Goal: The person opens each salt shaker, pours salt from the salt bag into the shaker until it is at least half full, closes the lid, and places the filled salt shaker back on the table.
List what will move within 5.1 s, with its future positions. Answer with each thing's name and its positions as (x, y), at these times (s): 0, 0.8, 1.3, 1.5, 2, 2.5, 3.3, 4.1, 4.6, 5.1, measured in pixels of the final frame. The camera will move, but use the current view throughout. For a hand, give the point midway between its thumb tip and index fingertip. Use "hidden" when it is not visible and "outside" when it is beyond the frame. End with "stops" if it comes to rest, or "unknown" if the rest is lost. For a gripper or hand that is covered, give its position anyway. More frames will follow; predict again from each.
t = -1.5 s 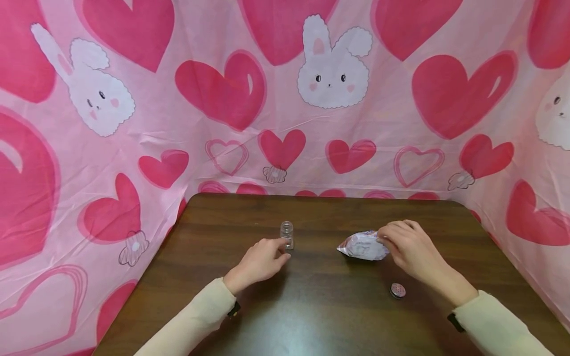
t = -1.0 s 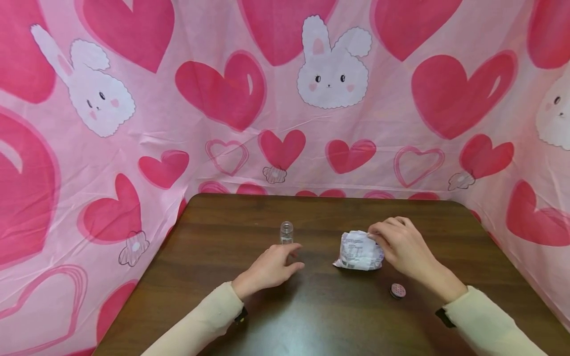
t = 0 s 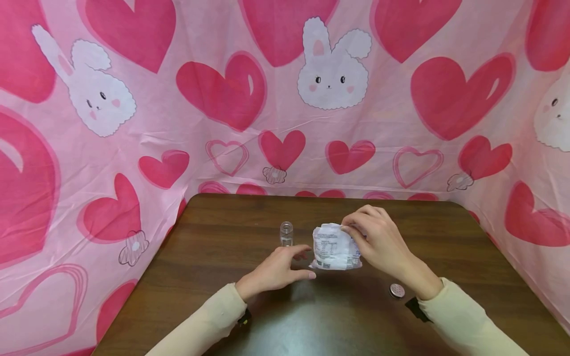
white plastic salt bag: (336, 247) (319, 242) (314, 242) (316, 241) (317, 238) (323, 228) (326, 215) (323, 211) (320, 211) (317, 211)
left hand: (314, 265) (289, 226) (316, 228) (317, 226) (321, 221) (321, 210) (327, 195) (316, 193) (309, 196) (301, 198)
right hand: (343, 231) (325, 224) (319, 224) (318, 224) (322, 221) (357, 224) (312, 241) (315, 226) (315, 227) (319, 222)

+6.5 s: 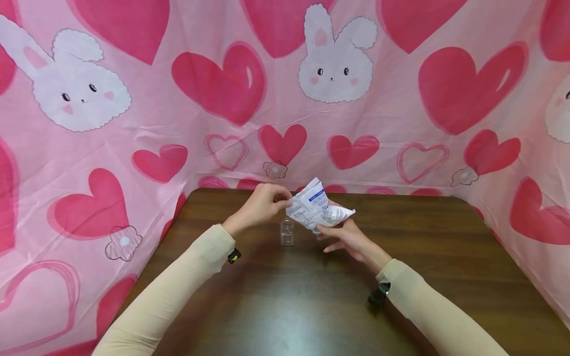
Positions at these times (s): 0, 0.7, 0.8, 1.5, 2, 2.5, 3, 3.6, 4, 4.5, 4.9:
left hand: (293, 204) (290, 208) (290, 208) (288, 209) stops

